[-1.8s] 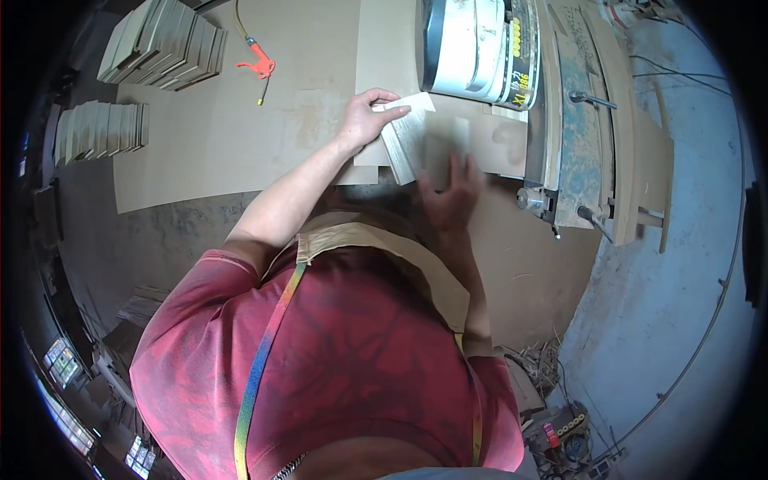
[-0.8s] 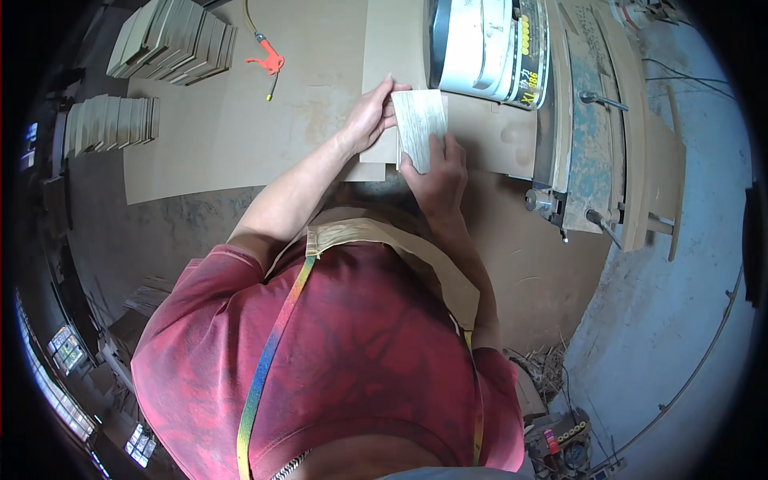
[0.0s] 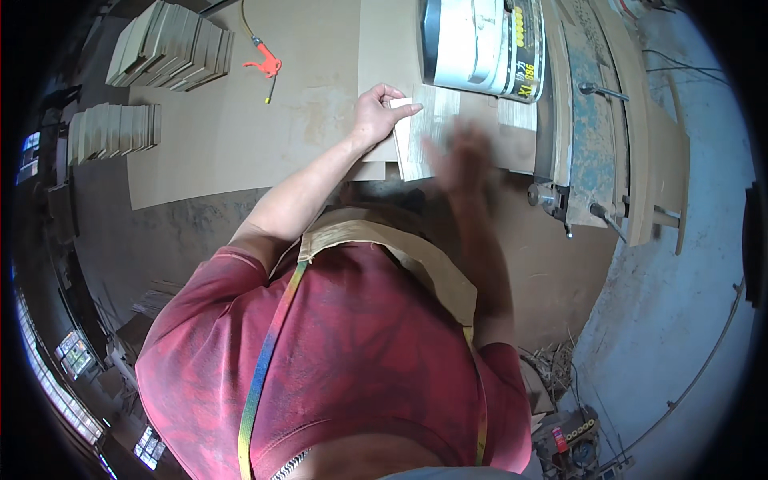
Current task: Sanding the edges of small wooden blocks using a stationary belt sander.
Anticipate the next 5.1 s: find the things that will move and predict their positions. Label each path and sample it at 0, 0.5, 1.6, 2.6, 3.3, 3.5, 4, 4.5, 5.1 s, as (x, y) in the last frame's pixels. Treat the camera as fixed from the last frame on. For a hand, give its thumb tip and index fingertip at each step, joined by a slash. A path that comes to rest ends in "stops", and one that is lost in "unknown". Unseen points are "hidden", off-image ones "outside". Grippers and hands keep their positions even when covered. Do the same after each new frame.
small bunch of wooden boards: (419, 138) (420, 133) (421, 136) (437, 132) (430, 120) (422, 123) (426, 131) (416, 137) (423, 137)
small wooden board: hidden hidden hidden hidden hidden hidden (518, 128) (517, 106) hidden
small wooden board: hidden hidden hidden hidden hidden hidden hidden (450, 134) (517, 116)
left hand: (407, 109)/(402, 97) (405, 111)/(403, 105) (400, 119)/(402, 104) (424, 115)/(419, 100) (415, 81)/(425, 95) (411, 91)/(420, 97) (407, 108)/(406, 101) (403, 114)/(407, 103) (407, 111)/(399, 110)
right hand: (438, 136)/(462, 116) (499, 136)/(518, 124) (500, 163)/(514, 148) (508, 134)/(522, 126) (418, 141)/(439, 119) (424, 150)/(441, 131) (499, 142)/(515, 135) (434, 159)/(460, 140) (449, 134)/(467, 117)

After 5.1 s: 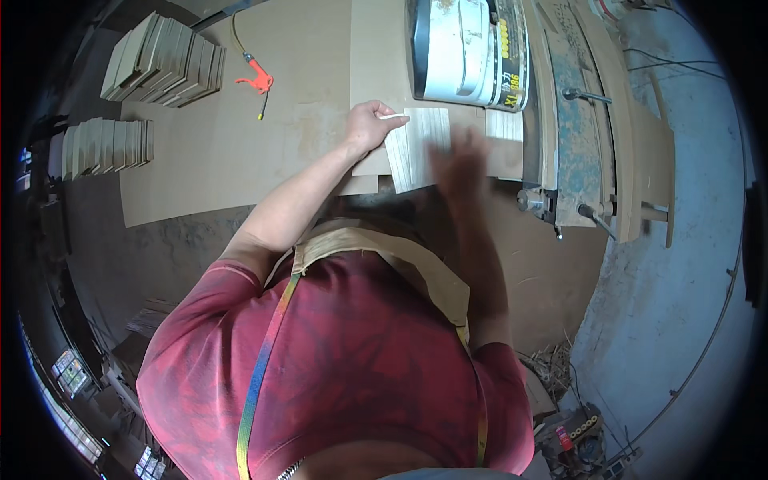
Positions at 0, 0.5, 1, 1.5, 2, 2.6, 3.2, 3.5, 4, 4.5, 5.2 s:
tall stack of wooden boards: (106, 146) (106, 146) (106, 146) (106, 146) (106, 146) (106, 146) (106, 146) (119, 129) (128, 121) (166, 127) (162, 146)
small wooden board: hidden (505, 136) (507, 116) hidden hidden hidden hidden hidden hidden hidden hidden
small wooden board: hidden hidden (448, 160) (503, 129) hidden hidden hidden hidden hidden hidden hidden
left hand: (397, 125)/(390, 124) (390, 128)/(388, 126) (434, 147)/(433, 149) (435, 152)/(437, 157) (308, 189)/(317, 185) (209, 244)/(216, 244) (140, 177)/(149, 173) (151, 161)/(163, 153) (149, 161)/(162, 159) (164, 174)/(177, 173) (158, 144)/(173, 139)
right hand: (439, 146)/(456, 129) (487, 157)/(500, 144) (434, 182)/(456, 164) (489, 135)/(502, 125) (415, 175)/(416, 163) (223, 174)/(234, 175) (175, 99)/(177, 110) (171, 99)/(175, 101) (182, 99)/(188, 99) (229, 100)/(226, 108) (222, 133)/(211, 136)

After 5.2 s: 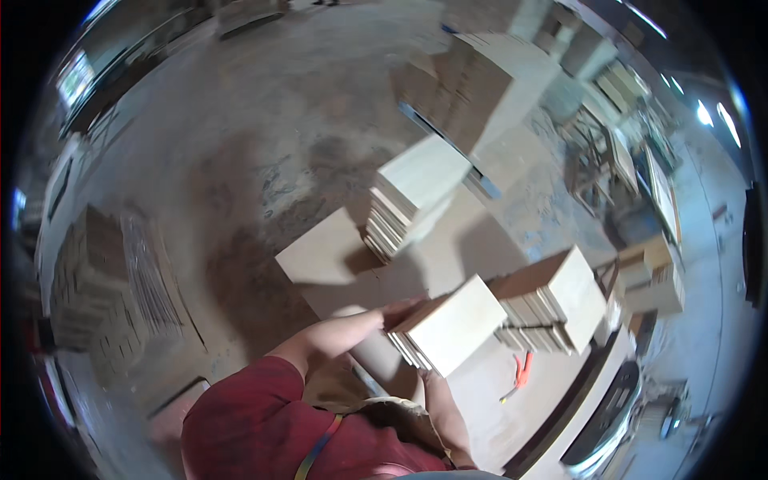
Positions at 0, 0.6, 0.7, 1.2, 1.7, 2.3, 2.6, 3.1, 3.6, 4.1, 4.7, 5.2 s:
tall stack of wooden boards: (449, 328) (435, 347) (450, 378) (504, 426) (526, 436) stops
small bunch of wooden boards: hidden hidden hidden hidden hidden (563, 459) outside outside (547, 477) (544, 476) stops
left hand: (423, 290)/(425, 296) (428, 324)/(450, 339) (447, 354)/(465, 367) (499, 408)/(502, 409) (546, 421)/(529, 416) (565, 458)/(564, 446) outside/(581, 468) (553, 479)/(560, 465) (552, 470)/(557, 455) (548, 471)/(556, 457) (551, 465)/(551, 455) (555, 463)/(553, 457)
right hand: (452, 346)/(437, 328) (459, 362)/(435, 357) (472, 388)/(449, 382) (509, 432)/(494, 421) (550, 458)/(537, 449) (559, 475)/(563, 462) outside/(575, 479) outside outside outside outside/(560, 476) outside

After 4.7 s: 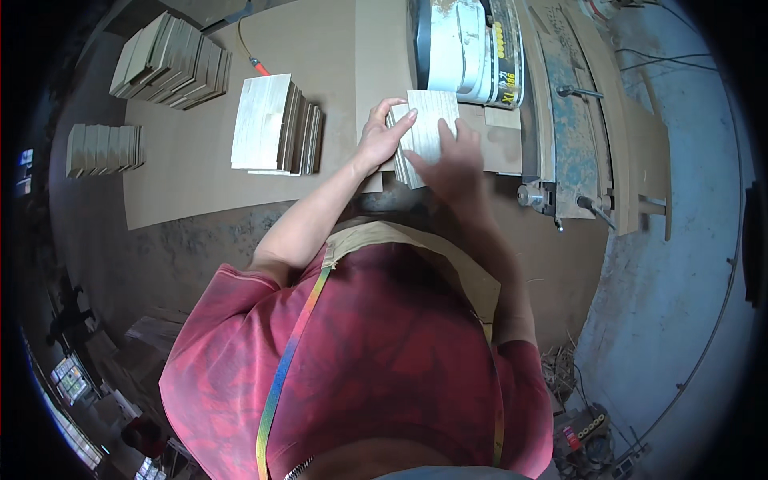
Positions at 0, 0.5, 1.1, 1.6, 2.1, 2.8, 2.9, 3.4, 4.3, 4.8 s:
small wooden board: (434, 126) (439, 134) (504, 124) hidden hidden hidden hidden hidden hidden hidden
small wooden board: hidden hidden hidden hidden (469, 151) (503, 116) hidden hidden hidden hidden
small wooden board: hidden hidden hidden hidden hidden (454, 149) (487, 161) (502, 125) hidden hidden
left hand: (409, 118)/(405, 107) (394, 110)/(403, 106) (411, 127)/(403, 110) (409, 126)/(408, 112) (416, 126)/(408, 108) (417, 125)/(406, 104) (415, 124)/(405, 105) (414, 123)/(404, 103) (422, 122)/(409, 104) (414, 129)/(410, 107)
right hand: (430, 144)/(451, 121) (433, 170)/(452, 144) (443, 142)/(461, 121) (482, 147)/(496, 136) (451, 173)/(477, 150) (435, 178)/(457, 152) (461, 185)/(486, 163) (437, 147)/(459, 125) (451, 143)/(471, 124) (476, 167)/(498, 154)

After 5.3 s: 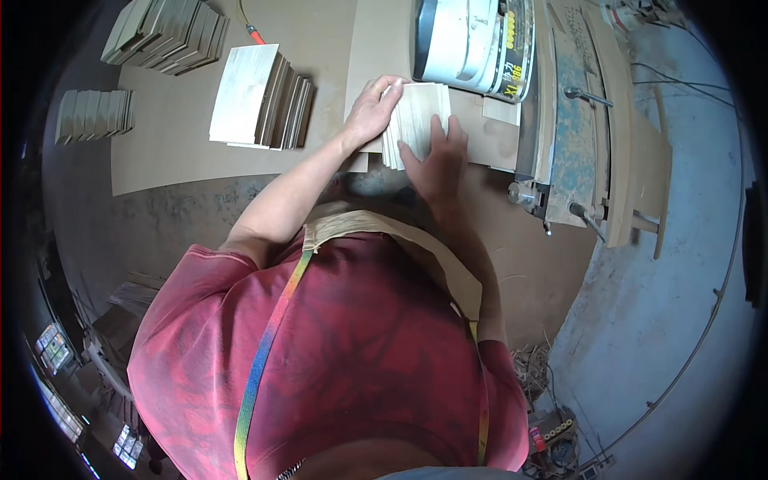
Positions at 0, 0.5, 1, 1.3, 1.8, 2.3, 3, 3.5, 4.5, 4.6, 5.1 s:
small wooden board: hidden hidden (466, 142) (501, 126) hidden hidden hidden hidden hidden hidden hidden
small wooden board: hidden hidden hidden hidden (489, 151) (502, 114) hidden hidden hidden hidden hidden
small wooden board: hidden hidden hidden hidden hidden hidden (431, 117) (502, 122) hidden hidden hidden
small wooden board: hidden hidden hidden hidden hidden hidden hidden hidden (455, 133) (478, 157) (486, 156)
left hand: (407, 95)/(401, 77) (404, 115)/(402, 90) (408, 110)/(400, 85) (402, 115)/(399, 95) (405, 110)/(399, 91) (410, 109)/(404, 88) (411, 109)/(407, 88) (407, 110)/(406, 95) (401, 109)/(398, 92) (393, 106)/(390, 89) (390, 113)/(393, 90)
right hand: (410, 143)/(434, 120) (477, 149)/(497, 138) (437, 164)/(469, 143) (478, 129)/(497, 118) (460, 169)/(488, 152) (419, 147)/(446, 122) (413, 144)/(442, 120) (468, 121)/(492, 108) (428, 159)/(455, 138) (445, 175)/(473, 157) (464, 177)/(487, 161)

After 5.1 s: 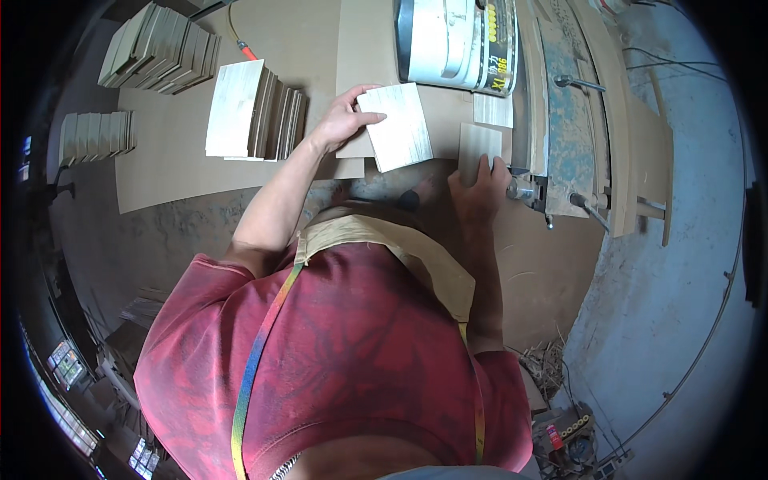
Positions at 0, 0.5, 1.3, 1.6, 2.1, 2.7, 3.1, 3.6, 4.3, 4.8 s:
small bunch of wooden boards: (397, 126) (415, 135) (419, 130) (412, 126) (408, 137) (418, 133) (406, 128) (421, 130) (414, 126) (413, 137)
small wooden board: (480, 152) (495, 119) hidden hidden hidden hidden hidden hidden hidden hidden
small wooden board: hidden hidden hidden (475, 143) (491, 111) hidden hidden hidden hidden hidden
small wooden board: hidden hidden hidden hidden (428, 120) (492, 117) (492, 117) hidden hidden hidden
small wooden board: hidden hidden hidden hidden hidden hidden (452, 167) (494, 126) hidden hidden
small wooden board: hidden hidden hidden hidden hidden hidden hidden hidden (481, 148) (491, 110)
left hand: (381, 117)/(382, 94) (407, 119)/(403, 102) (406, 114)/(406, 98) (400, 108)/(400, 96) (403, 111)/(401, 97) (409, 110)/(405, 102) (390, 111)/(388, 100) (403, 117)/(401, 102) (401, 111)/(401, 97) (406, 111)/(398, 101)
right hand: (460, 176)/(482, 157) (459, 118)/(480, 101) (443, 117)/(464, 102) (450, 159)/(476, 143) (418, 145)/(441, 124) (432, 131)/(453, 113) (441, 196)/(462, 174) (476, 150)/(486, 135) (459, 165)/(485, 152) (418, 142)/(436, 121)

